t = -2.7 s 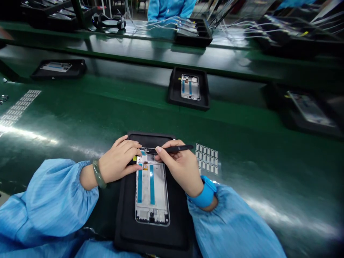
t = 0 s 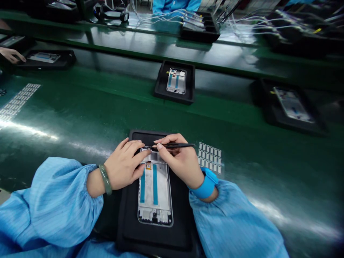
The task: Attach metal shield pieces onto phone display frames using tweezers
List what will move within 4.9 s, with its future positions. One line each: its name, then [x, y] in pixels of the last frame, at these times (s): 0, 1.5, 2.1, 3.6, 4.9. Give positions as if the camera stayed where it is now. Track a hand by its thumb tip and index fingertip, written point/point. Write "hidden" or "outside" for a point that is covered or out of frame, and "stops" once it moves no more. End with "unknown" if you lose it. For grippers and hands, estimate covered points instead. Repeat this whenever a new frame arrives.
black tweezers: [173, 146] [170, 146] [181, 146] [173, 146] [181, 143]
left hand: [143, 163]/[151, 152] [144, 162]/[151, 152] [148, 163]/[149, 150] [147, 158]/[146, 149] [147, 157]/[148, 147]
right hand: [158, 145]/[161, 144] [159, 145]/[159, 144] [165, 143]/[169, 142] [158, 146]/[162, 144] [168, 139]/[165, 140]

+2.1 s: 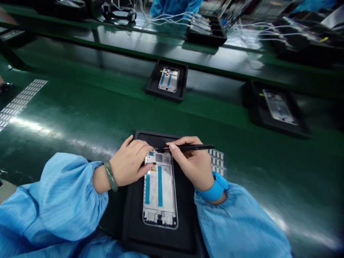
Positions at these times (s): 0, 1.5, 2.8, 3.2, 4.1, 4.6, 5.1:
black tweezers: [187, 148] [179, 148] [188, 145] [188, 160] [209, 115] [209, 113] [256, 165]
black tray with phone frame: [161, 193] [161, 193] [161, 193] [159, 192] [179, 103] [180, 92] [155, 80]
black tray with phone frame: [168, 80] [168, 80] [168, 80] [168, 80] [168, 80] [131, 71] [129, 149]
left hand: [152, 163]/[154, 150] [151, 159]/[151, 149] [151, 158]/[152, 147] [153, 158]/[152, 151] [126, 89]/[128, 88] [110, 86]/[111, 84] [118, 185]/[121, 187]
right hand: [171, 144]/[174, 144] [164, 147]/[168, 145] [175, 140]/[171, 141] [193, 160]/[180, 156] [203, 115]/[201, 111] [203, 113]/[201, 109] [251, 157]/[240, 159]

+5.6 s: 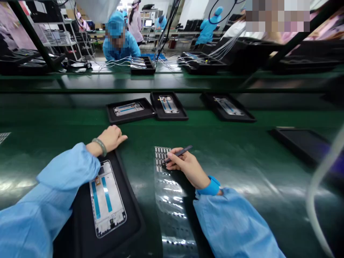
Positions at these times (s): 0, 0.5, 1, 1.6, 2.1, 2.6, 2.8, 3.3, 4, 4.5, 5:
black tweezers: [178, 154] [180, 159] [179, 160] [176, 160] [175, 160] [178, 155] [169, 152] [130, 146] [121, 148] [119, 152] [119, 153]
small metal shield piece: hidden hidden hidden hidden hidden [160, 162] [150, 161] [99, 163] [103, 160] [103, 166] [104, 167]
left hand: [125, 138]/[120, 139] [148, 169]/[152, 156] [162, 175]/[164, 166] [161, 173]/[163, 166] [162, 172]/[164, 166] [163, 176]/[160, 161] [150, 165]/[147, 168] [99, 168]/[101, 169] [101, 175]/[99, 164] [107, 184]/[104, 175] [108, 185]/[105, 175]
right hand: [167, 153]/[170, 154] [168, 156]/[175, 158] [167, 158]/[174, 159] [164, 159]/[170, 159] [165, 159]/[170, 159] [170, 152]/[173, 154] [158, 150]/[162, 149] [116, 149]/[123, 147] [109, 150]/[116, 149] [107, 156]/[114, 155] [107, 158]/[113, 157]

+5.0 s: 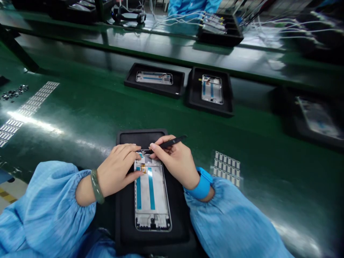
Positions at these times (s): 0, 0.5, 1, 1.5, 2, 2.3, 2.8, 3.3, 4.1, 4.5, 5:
black tweezers: [166, 145] [170, 148] [166, 147] [164, 149] [164, 152] [163, 152] [154, 155] [163, 147] [161, 147] [161, 147] [158, 147]
left hand: [142, 172]/[141, 160] [147, 170]/[149, 157] [143, 169]/[145, 157] [143, 169]/[146, 156] [143, 169]/[146, 156] [143, 170]/[145, 156] [143, 170]/[144, 155] stops
right hand: [151, 145]/[155, 145] [154, 147]/[158, 147] [152, 148]/[153, 145] [150, 149]/[150, 146] [151, 150]/[151, 148] [151, 150]/[150, 148] [146, 152]/[143, 151] [149, 146]/[150, 145] [149, 146]/[150, 146] stops

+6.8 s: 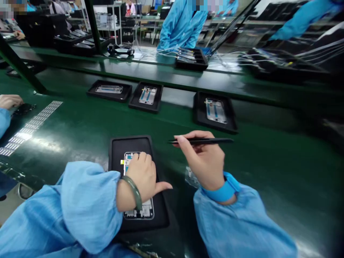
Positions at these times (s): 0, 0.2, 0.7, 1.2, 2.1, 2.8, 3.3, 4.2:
black tweezers: [200, 141] [240, 153] [264, 174] [260, 176] [260, 177] [249, 177] [232, 160] [215, 119]
black tray with phone frame: [138, 183] [146, 175] [170, 136] [182, 134] [196, 120] [199, 114] [159, 95] [159, 95]
black tray with phone frame: [147, 97] [147, 97] [147, 97] [147, 97] [147, 97] [147, 97] [134, 93] [130, 162]
left hand: [171, 184]/[149, 168] [171, 170]/[159, 159] [186, 133]/[180, 128] [199, 134]/[192, 128] [206, 132]/[204, 130] [177, 114]/[179, 112] [129, 106]/[129, 106] [136, 202]/[135, 200]
right hand: [178, 137]/[184, 137] [212, 146]/[218, 146] [238, 163]/[243, 164] [235, 165]/[238, 166] [235, 165]/[238, 167] [227, 166]/[230, 166] [220, 153]/[214, 151] [209, 107]/[200, 118]

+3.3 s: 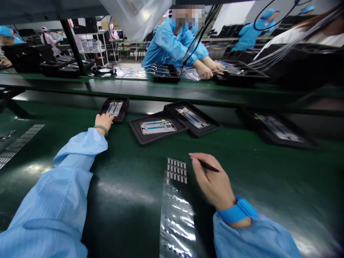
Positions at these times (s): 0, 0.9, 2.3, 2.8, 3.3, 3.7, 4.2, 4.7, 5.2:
black tweezers: [204, 164] [184, 127] [190, 179] [192, 171] [157, 166] [155, 164] [153, 169] [152, 170] [158, 166]
black tray with phone frame: [114, 110] [108, 179] [135, 218] stops
black tray with phone frame: [192, 118] [181, 116] [170, 117] stops
small metal shield piece: hidden hidden [171, 180] [166, 175] [134, 171] [135, 171] [132, 174] [132, 175] hidden
left hand: [113, 121]/[113, 121] [119, 224]/[118, 222] [168, 207]/[168, 195] [161, 187]/[162, 177] [132, 173]/[131, 176] [130, 192]/[130, 180] [130, 193]/[129, 182] [129, 192]/[133, 180] [131, 191]/[134, 180]
right hand: [193, 159]/[190, 157] [177, 118]/[174, 127] [173, 175]/[178, 174] [179, 166]/[181, 164] [139, 167]/[144, 164] [141, 163]/[145, 164] [137, 170]/[140, 170] [137, 171]/[139, 171] [142, 164]/[143, 162]

